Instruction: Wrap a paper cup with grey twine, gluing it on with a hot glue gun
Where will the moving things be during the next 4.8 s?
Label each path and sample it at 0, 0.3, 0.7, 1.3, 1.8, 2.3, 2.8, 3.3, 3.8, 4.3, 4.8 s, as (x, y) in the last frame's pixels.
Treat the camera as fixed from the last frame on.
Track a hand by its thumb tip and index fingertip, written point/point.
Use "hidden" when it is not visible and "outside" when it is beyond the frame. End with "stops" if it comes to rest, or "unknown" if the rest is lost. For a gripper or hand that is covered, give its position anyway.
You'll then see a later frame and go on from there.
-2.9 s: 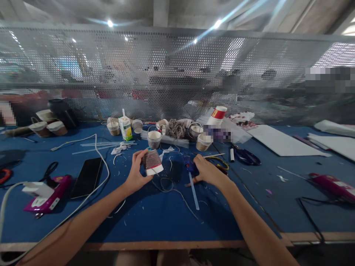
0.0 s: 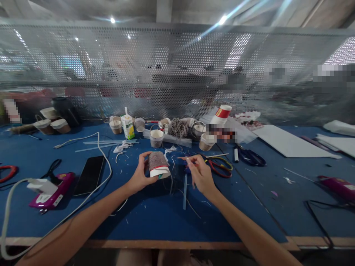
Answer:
grey twine strand: (173, 168) (170, 181) (172, 182) (170, 184) (172, 184) (173, 182) (175, 180) (176, 183) (175, 183) (177, 186) (172, 187)
left hand: (172, 176)/(165, 154) (173, 177)/(167, 155) (173, 179)/(167, 155) (173, 178)/(169, 156) (174, 176)/(165, 153) (174, 177)/(164, 153) (174, 179)/(165, 154) (175, 179)/(166, 156) (175, 179)/(165, 154) (174, 181)/(171, 157) (175, 183)/(168, 159)
right hand: (200, 160)/(202, 164) (200, 171)/(202, 182) (200, 168)/(200, 180) (194, 174)/(193, 183) (198, 176)/(197, 186) (206, 172)/(205, 185) (211, 165)/(207, 180) (198, 175)/(196, 183) (201, 178)/(199, 189) (195, 181)/(187, 181) (186, 175)/(186, 162)

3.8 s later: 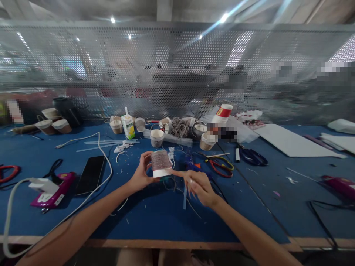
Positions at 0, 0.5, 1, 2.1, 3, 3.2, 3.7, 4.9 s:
blue hot glue gun: (192, 166) (192, 166) (192, 166) (192, 166) (192, 166) (194, 168) (194, 165) (178, 183)
grey twine strand: (175, 183) (177, 186) (172, 187) (174, 191) stops
left hand: (175, 179)/(166, 154) (175, 180)/(172, 157) (175, 183)/(168, 158) (174, 178)/(164, 149) (174, 182)/(171, 154) (173, 180)/(172, 156) (172, 173)/(167, 151) (169, 172)/(169, 153)
right hand: (201, 178)/(200, 189) (196, 180)/(188, 181) (186, 174)/(186, 161) (181, 177)/(177, 147) (208, 173)/(205, 156) (214, 176)/(210, 164) (202, 166)/(207, 163) (194, 184)/(201, 184)

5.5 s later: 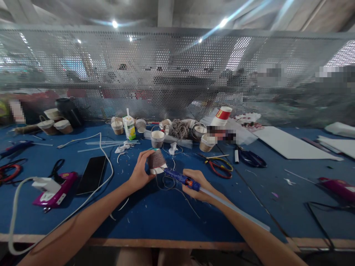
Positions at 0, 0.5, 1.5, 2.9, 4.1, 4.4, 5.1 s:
blue hot glue gun: (184, 180) (186, 176) (181, 182) (186, 176) (190, 165) stops
grey twine strand: (172, 189) (172, 189) (172, 189) (172, 189) (172, 189) (166, 183) (177, 169)
right hand: (196, 183)/(203, 184) (198, 180)/(205, 182) (192, 183)/(198, 186) (199, 180)/(205, 182) (196, 169)/(196, 168) (183, 184)/(190, 178) (196, 166)/(201, 164)

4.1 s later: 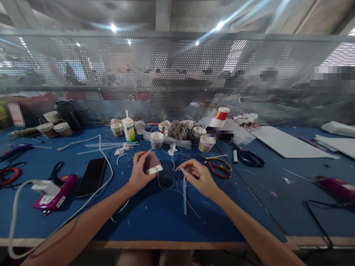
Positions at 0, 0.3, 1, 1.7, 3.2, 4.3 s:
twine-wrapped paper cup: (153, 163) (153, 162) (157, 166) (159, 167) (159, 169) (158, 167)
grey twine strand: (172, 189) (165, 184) (175, 170) (174, 175) (175, 180) (175, 178)
left hand: (166, 170)/(164, 151) (167, 168)/(160, 150) (169, 175)/(167, 153) (171, 174)/(168, 155) (171, 178)/(170, 158) (171, 176)/(166, 156)
right hand: (196, 169)/(195, 168) (182, 185)/(189, 178) (196, 166)/(201, 165) (204, 172)/(205, 177) (199, 169)/(198, 178) (203, 159)/(206, 171)

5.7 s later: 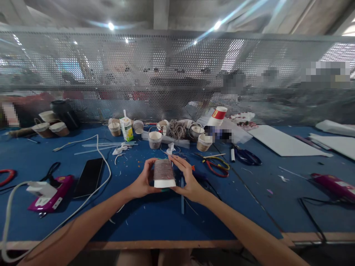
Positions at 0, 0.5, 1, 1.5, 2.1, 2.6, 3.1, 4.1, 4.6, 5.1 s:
twine-wrapped paper cup: (164, 174) (165, 175) (158, 167) (158, 165) (162, 169) (162, 171) (153, 161) (153, 161) (154, 161) (156, 162)
blue hot glue gun: (194, 171) (194, 171) (194, 171) (194, 171) (194, 171) (194, 171) (194, 171) (188, 167) (193, 156) (188, 170)
grey twine strand: (187, 203) (187, 203) (172, 183) (174, 183) (174, 189) stops
left hand: (176, 189)/(170, 160) (175, 186)/(175, 161) (167, 176)/(167, 155) (168, 176)/(166, 155) (177, 183)/(169, 159) (176, 188)/(171, 156) (167, 172)/(160, 151) (167, 171)/(160, 151) (168, 171)/(162, 151) (168, 173)/(164, 151)
right hand: (183, 185)/(186, 158) (181, 186)/(185, 162) (187, 187)/(184, 183) (189, 180)/(188, 183) (180, 187)/(187, 160) (181, 185)/(184, 162) (188, 180)/(185, 168) (208, 170)/(207, 166) (200, 161)/(203, 151) (191, 175)/(196, 178)

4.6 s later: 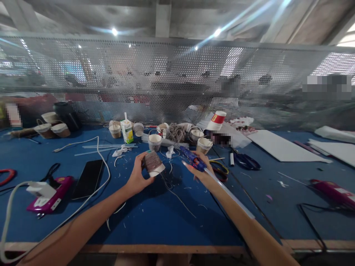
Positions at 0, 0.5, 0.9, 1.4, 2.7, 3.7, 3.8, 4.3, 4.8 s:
twine-wrapped paper cup: (154, 163) (155, 164) (156, 165) (156, 165) (153, 163) (150, 159) (146, 158) (152, 166) (151, 168)
blue hot glue gun: (192, 159) (187, 173) (182, 178) (182, 178) (188, 171) stops
grey twine strand: (173, 192) (173, 192) (173, 192) (173, 192) (173, 192) (163, 176) (166, 171) (170, 175) (164, 183)
left hand: (168, 174)/(161, 154) (167, 175)/(164, 153) (168, 176)/(165, 154) (168, 176)/(165, 155) (164, 174)/(158, 151) (164, 169)/(154, 151) (163, 167)/(152, 150) (164, 173)/(163, 151) (163, 174)/(161, 153)
right hand: (199, 164)/(203, 154) (190, 178)/(195, 181) (188, 182)/(194, 185) (191, 183)/(197, 185) (195, 179)/(201, 171) (189, 184)/(189, 176) (194, 175)/(194, 169) (187, 173)/(189, 174) (181, 186)/(185, 189)

